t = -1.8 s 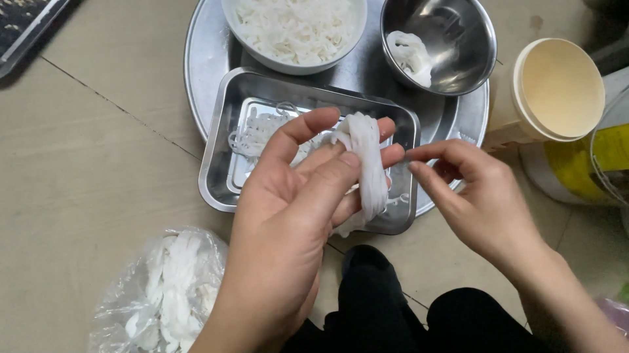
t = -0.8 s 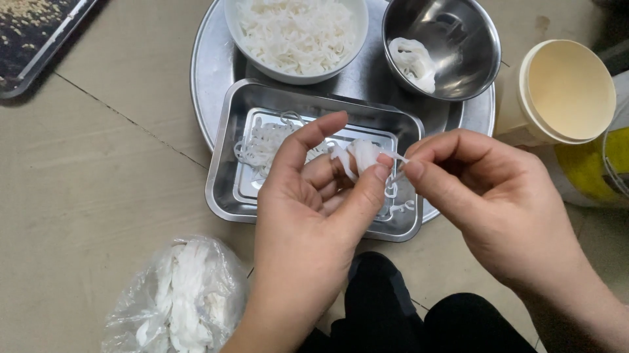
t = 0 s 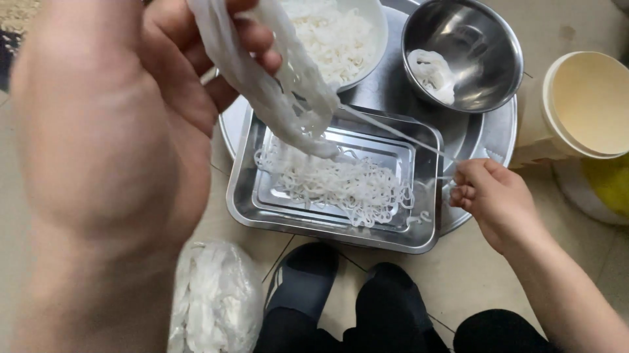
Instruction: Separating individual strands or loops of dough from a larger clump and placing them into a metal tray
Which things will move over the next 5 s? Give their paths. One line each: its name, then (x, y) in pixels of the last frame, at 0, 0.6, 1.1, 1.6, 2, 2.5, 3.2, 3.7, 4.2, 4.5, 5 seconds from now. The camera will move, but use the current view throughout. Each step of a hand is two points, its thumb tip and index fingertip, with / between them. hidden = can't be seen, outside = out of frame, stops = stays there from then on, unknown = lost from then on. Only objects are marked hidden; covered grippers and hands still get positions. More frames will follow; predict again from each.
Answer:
bundle of white dough strands: (258, 78) (270, 69) (378, 157) (401, 164) (398, 173) (409, 181) (325, 148) (188, 68) (318, 131) (380, 176) (396, 171)
left hand: (211, 52)/(240, 4) (274, 64)/(296, 14) (363, 148)/(367, 103) (406, 193)/(390, 134) (404, 205)/(387, 129) (405, 217)/(406, 128) (316, 140)/(307, 90) (155, 52)/(175, 2) (290, 100)/(286, 37) (365, 165)/(359, 109) (399, 198)/(384, 131)
right hand: (465, 167)/(458, 172) (473, 172)/(469, 173) (447, 189)/(440, 171) (431, 197)/(416, 191) (428, 207)/(419, 199) (441, 190)/(416, 199) (475, 160)/(474, 165) (484, 175)/(479, 179) (442, 178)/(442, 159) (436, 196)/(434, 181) (423, 214)/(406, 201)

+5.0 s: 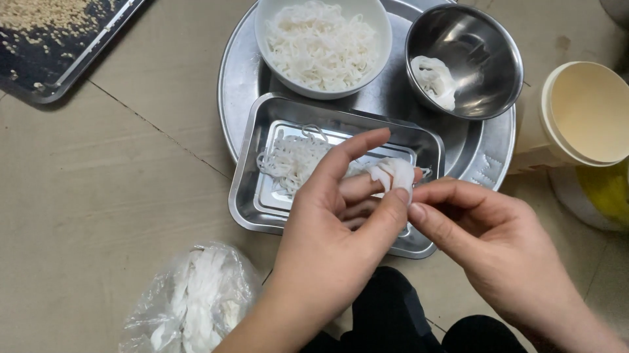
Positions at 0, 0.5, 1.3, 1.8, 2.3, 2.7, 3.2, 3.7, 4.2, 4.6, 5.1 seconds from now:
bundle of white dough strands: (396, 176) (371, 183) (190, 98) (228, 78) (370, 170) (397, 174) (388, 179) (320, 141) (197, 104) (91, 72) (330, 170)
left hand: (400, 203)/(385, 136) (378, 205)/(367, 142) (226, 60)/(257, 24) (258, 60)/(281, 13) (361, 158)/(361, 112) (388, 195)/(387, 133) (391, 199)/(375, 135) (322, 148)/(321, 97) (123, 50)/outside outside (377, 176)/(388, 166)
right hand: (422, 218)/(405, 205) (463, 186)/(442, 189) (465, 192)/(460, 196) (456, 187)/(450, 175) (429, 199)/(413, 184) (417, 206)/(403, 200) (431, 200)/(418, 197) (478, 169)/(461, 176) (486, 179)/(485, 182) (492, 173)/(482, 178) (485, 170)/(459, 176)

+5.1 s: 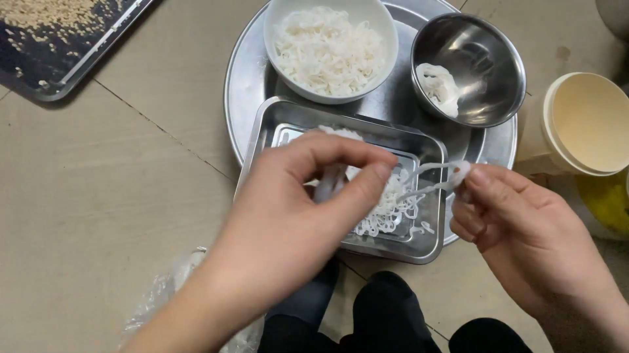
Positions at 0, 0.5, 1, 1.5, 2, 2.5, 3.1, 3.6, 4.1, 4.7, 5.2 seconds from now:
bundle of white dough strands: (332, 175) (369, 206) (308, 154) (213, 145) (207, 112) (332, 160) (326, 179) (372, 195) (333, 185) (163, 110) hidden
left hand: (378, 181)/(388, 171) (419, 216)/(409, 219) (344, 164)/(345, 164) (208, 90)/(222, 88) (258, 136)/(283, 129) (352, 212)/(383, 204) (316, 195)/(338, 166) (362, 227)/(366, 163) (336, 202)/(331, 152) (83, 85)/(87, 20) unknown
right hand: (481, 176)/(457, 183) (453, 206)/(433, 207) (453, 192)/(446, 192) (448, 205)/(454, 208) (452, 198)/(452, 194) (397, 234)/(388, 186) (397, 227)/(397, 195) (385, 226)/(379, 224) (433, 201)/(424, 194) (450, 188)/(447, 194) (458, 189)/(455, 195)

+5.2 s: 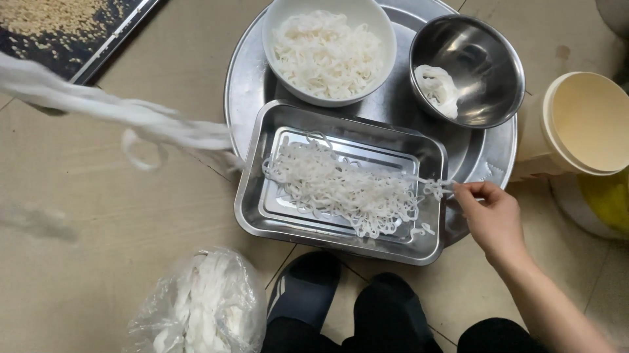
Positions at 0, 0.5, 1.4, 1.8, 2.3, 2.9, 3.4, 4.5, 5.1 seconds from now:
bundle of white dough strands: hidden hidden (399, 161) (396, 157) (372, 147) outside outside (430, 176) (437, 179)
right hand: (460, 190)/(457, 196) (460, 176)/(447, 180) (434, 190)/(403, 176) (416, 167)/(401, 181) (407, 190)/(406, 190) (437, 225)/(442, 228) (443, 218)/(446, 220) (442, 209)/(428, 205) (447, 213)/(438, 208)

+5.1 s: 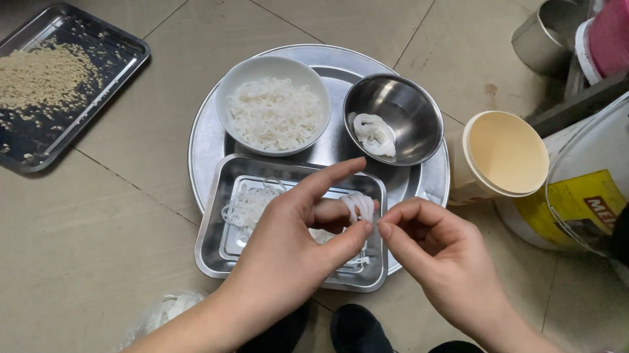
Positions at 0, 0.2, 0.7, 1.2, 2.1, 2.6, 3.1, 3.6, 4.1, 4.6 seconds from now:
bundle of white dough strands: (360, 208) (365, 210) (368, 206) (376, 220) (343, 208) (212, 130) (39, 85) (209, 170) (298, 166) (395, 144)
thin white dough loop: hidden hidden hidden hidden (387, 215) (393, 219) (390, 229) (392, 211) (371, 231) (384, 224)
left hand: (361, 234)/(364, 167) (353, 234)/(363, 159) (350, 248)/(369, 166) (365, 243)/(365, 184) (338, 205)/(339, 177) (151, 93)/(182, 75) outside (143, 170)/(159, 110) (338, 82)/(349, 42) (422, 106)/(466, 64)
right hand: (387, 235)/(380, 231) (384, 241)/(382, 222) (375, 239)/(383, 219) (397, 228)/(387, 226) (406, 211)/(377, 221) (419, 216)/(410, 219) (414, 230)/(409, 226) (411, 236)/(407, 215) (386, 271)/(375, 256) (397, 263)/(389, 249)

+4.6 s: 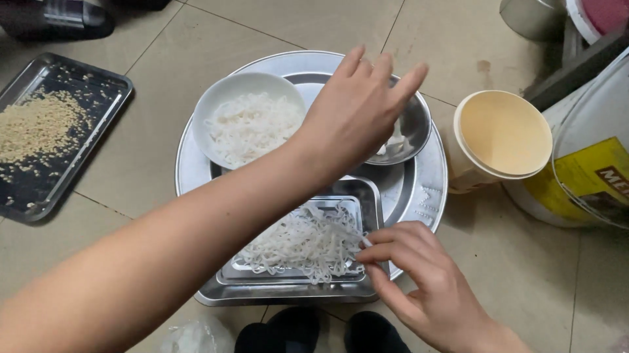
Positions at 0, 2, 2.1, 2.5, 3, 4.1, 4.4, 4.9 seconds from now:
thin white dough loop: (356, 235) hidden (453, 183) (417, 196) (361, 215) (363, 218) stops
left hand: (380, 105)/(414, 56) (231, 222)/(250, 182) (220, 230)/(240, 205) (315, 255)/(323, 243) (337, 255)/(339, 252) (348, 264)/(350, 254) (346, 268)/(341, 258) (347, 267)/(347, 266)

